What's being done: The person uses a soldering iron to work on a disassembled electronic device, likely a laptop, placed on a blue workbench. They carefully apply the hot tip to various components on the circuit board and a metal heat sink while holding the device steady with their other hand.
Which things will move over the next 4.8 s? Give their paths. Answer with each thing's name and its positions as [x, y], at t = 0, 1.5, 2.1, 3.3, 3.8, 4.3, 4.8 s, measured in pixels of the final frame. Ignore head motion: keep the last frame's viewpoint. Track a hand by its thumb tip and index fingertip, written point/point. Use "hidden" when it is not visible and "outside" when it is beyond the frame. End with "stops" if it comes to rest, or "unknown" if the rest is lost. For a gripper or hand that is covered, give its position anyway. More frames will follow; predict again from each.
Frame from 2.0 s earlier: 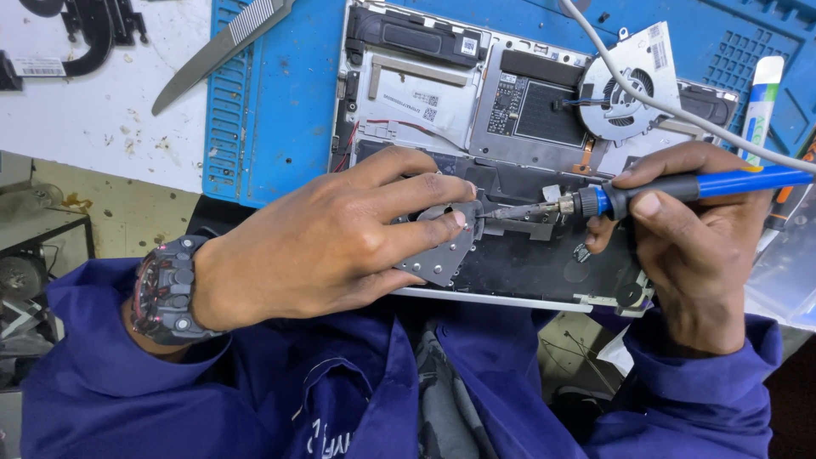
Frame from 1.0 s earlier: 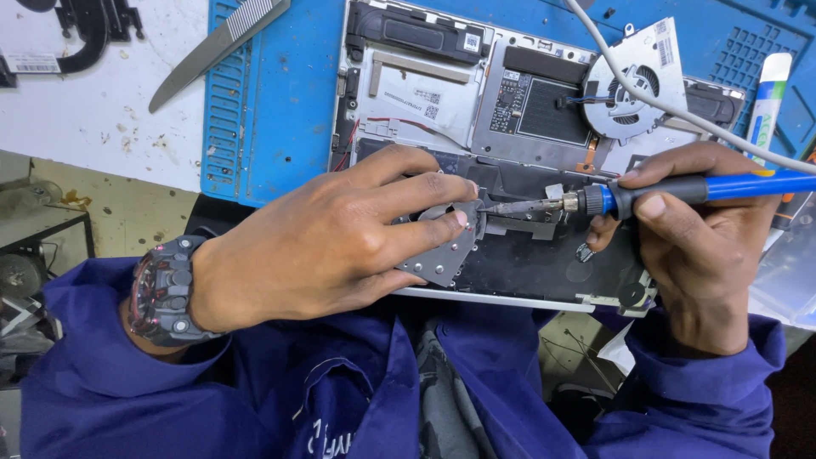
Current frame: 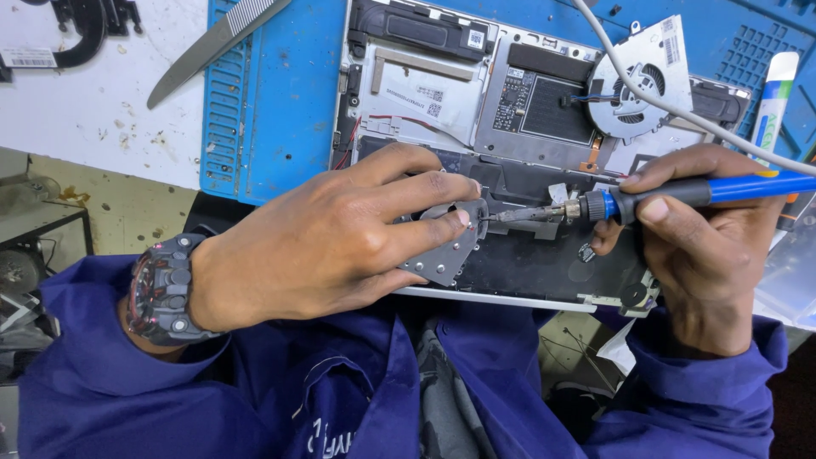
blue soldering iron: [671, 194] [670, 195] [676, 192] [688, 198] [697, 210] [772, 231] [773, 234]
silver laptop fan with studded metal cover: [439, 242] [438, 241] [438, 239] [433, 233] [468, 229] [480, 227] [481, 227]
left hand: [417, 286]/[461, 218] [420, 280]/[461, 216] [421, 282]/[461, 215] [431, 281]/[463, 221] [473, 293]/[468, 236] [479, 297]/[448, 274] [480, 290]/[448, 271]
right hand: [633, 199]/[634, 178] [633, 205]/[628, 182] [643, 204]/[638, 180] [653, 204]/[645, 183] [662, 222]/[641, 192] [745, 246]/[707, 215] [748, 254]/[706, 221]

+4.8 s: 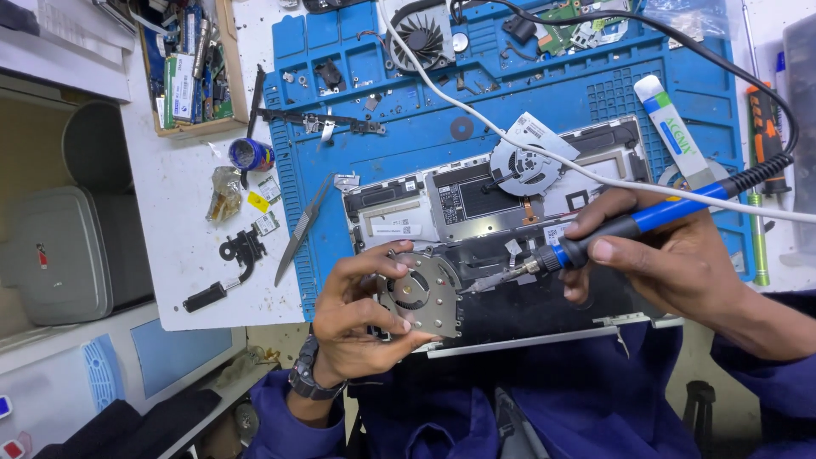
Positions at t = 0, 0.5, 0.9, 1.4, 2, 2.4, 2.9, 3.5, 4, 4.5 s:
blue soldering iron: [617, 229] [605, 214] [580, 216] [574, 219] [571, 221] [571, 223] [580, 228] stops
silver laptop fan with studded metal cover: [420, 293] [438, 306] [436, 304] [436, 305] [435, 305] [434, 306] [432, 313] [434, 306] stops
left hand: [435, 333]/[405, 325] [451, 345]/[453, 317] [439, 341]/[446, 314] [436, 345]/[445, 313] [435, 346]/[444, 313] [433, 346]/[444, 316] [437, 352]/[444, 326] [438, 345]/[445, 316] stops
right hand: [597, 251]/[576, 237] [574, 225]/[574, 223] [550, 227]/[555, 218] [544, 233]/[549, 220] [545, 235]/[549, 222] [542, 236]/[547, 224] [551, 239]/[556, 229] [547, 239]/[545, 228] [549, 235]/[551, 224] [553, 238]/[553, 226]

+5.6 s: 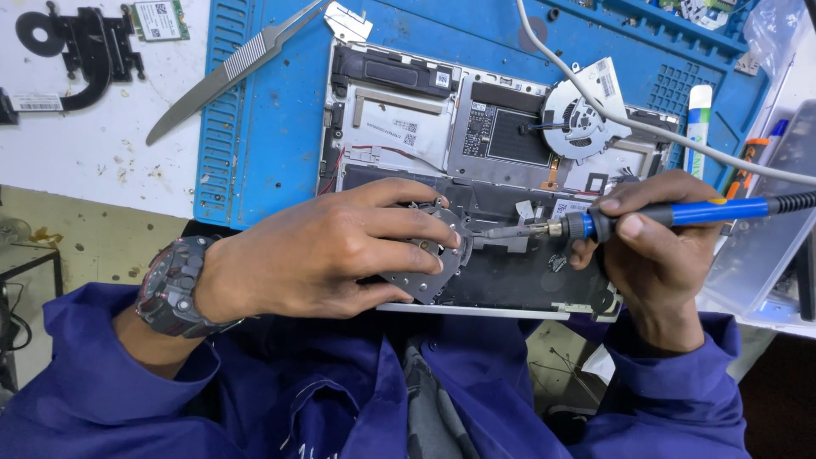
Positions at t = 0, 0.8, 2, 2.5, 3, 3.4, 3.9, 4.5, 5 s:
blue soldering iron: [651, 217] [667, 249] [640, 231] [639, 234] [648, 227] [773, 189] [801, 144] [773, 155] [738, 158]
right hand: [615, 220]/[611, 210] [636, 253]/[630, 234] [607, 238]/[598, 221] [607, 243]/[594, 226] [618, 233]/[606, 218] [751, 174]/[780, 152] [815, 143]/[774, 92] [759, 138]/[760, 103] [710, 146]/[738, 114]

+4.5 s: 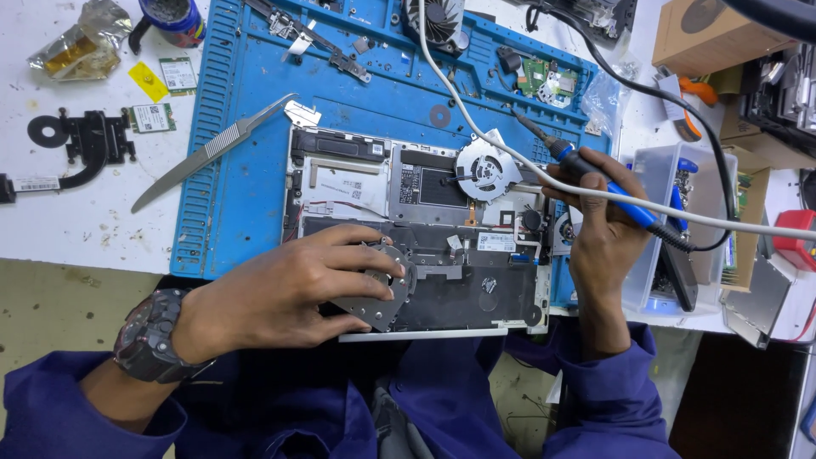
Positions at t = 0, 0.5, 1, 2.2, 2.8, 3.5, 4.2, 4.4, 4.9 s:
blue soldering iron: [602, 185] [585, 189] [571, 204] [582, 201] [599, 198] [562, 198] [589, 177] [583, 177] [611, 237]
right hand: [589, 175]/[588, 154] [567, 184]/[577, 161] [555, 197]/[555, 179] [575, 186]/[575, 174] [583, 192]/[598, 177] [544, 186]/[535, 184] [576, 183]/[583, 150] [575, 177]/[576, 148] [595, 249]/[608, 227]

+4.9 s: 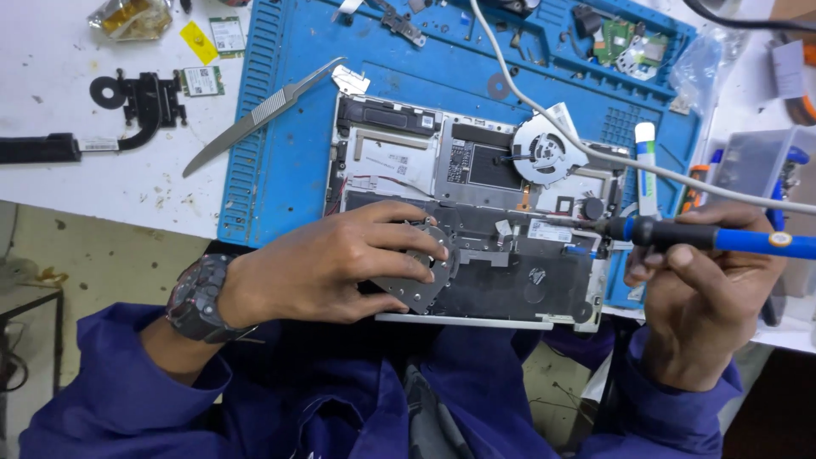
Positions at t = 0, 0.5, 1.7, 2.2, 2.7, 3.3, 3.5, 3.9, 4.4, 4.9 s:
blue soldering iron: [695, 236] [623, 251] [604, 252] [603, 257] [628, 262] [613, 315] [594, 313] [575, 332] [612, 310] [632, 300]
left hand: [402, 312]/[430, 284] [402, 302]/[432, 275] [403, 305]/[432, 271] [404, 305]/[434, 272] [402, 304]/[432, 273] [405, 307]/[435, 276] [406, 307]/[433, 275] [402, 307]/[429, 275] [401, 308]/[431, 275] [422, 329]/[436, 289]
right hand: [672, 249]/[691, 223] [604, 253]/[616, 237] [578, 253]/[568, 238] [578, 259]/[570, 245] [603, 274]/[593, 245] [585, 310]/[600, 304] [569, 304]/[557, 298] [551, 325]/[561, 309] [589, 306]/[602, 294] [597, 288]/[626, 272]

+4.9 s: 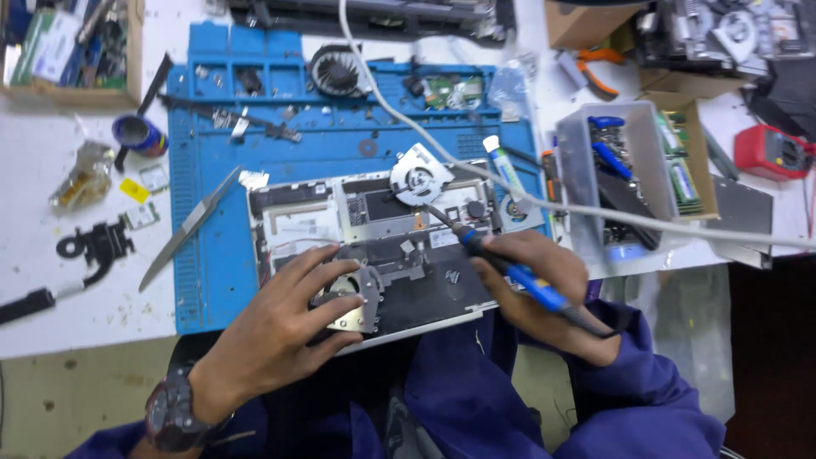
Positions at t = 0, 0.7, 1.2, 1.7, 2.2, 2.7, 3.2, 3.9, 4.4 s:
blue soldering iron: [500, 263] [369, 251] [282, 201] [280, 211] [291, 204] stops
flat white, green and blue tool: [505, 168] [505, 168] [516, 162] [468, 156] [407, 148] [387, 150] stops
left hand: [362, 338]/[362, 302] [375, 276]/[392, 249] [287, 197]/[310, 197] [281, 199]/[308, 222] [280, 194]/[311, 225] stops
right hand: [475, 263]/[487, 244] [505, 216]/[493, 206] [529, 182]/[526, 170] [442, 181]/[419, 171] [385, 137]/[382, 132] [379, 149]/[362, 134] [381, 151]/[365, 134] [375, 152]/[361, 137] [382, 147]/[368, 132]

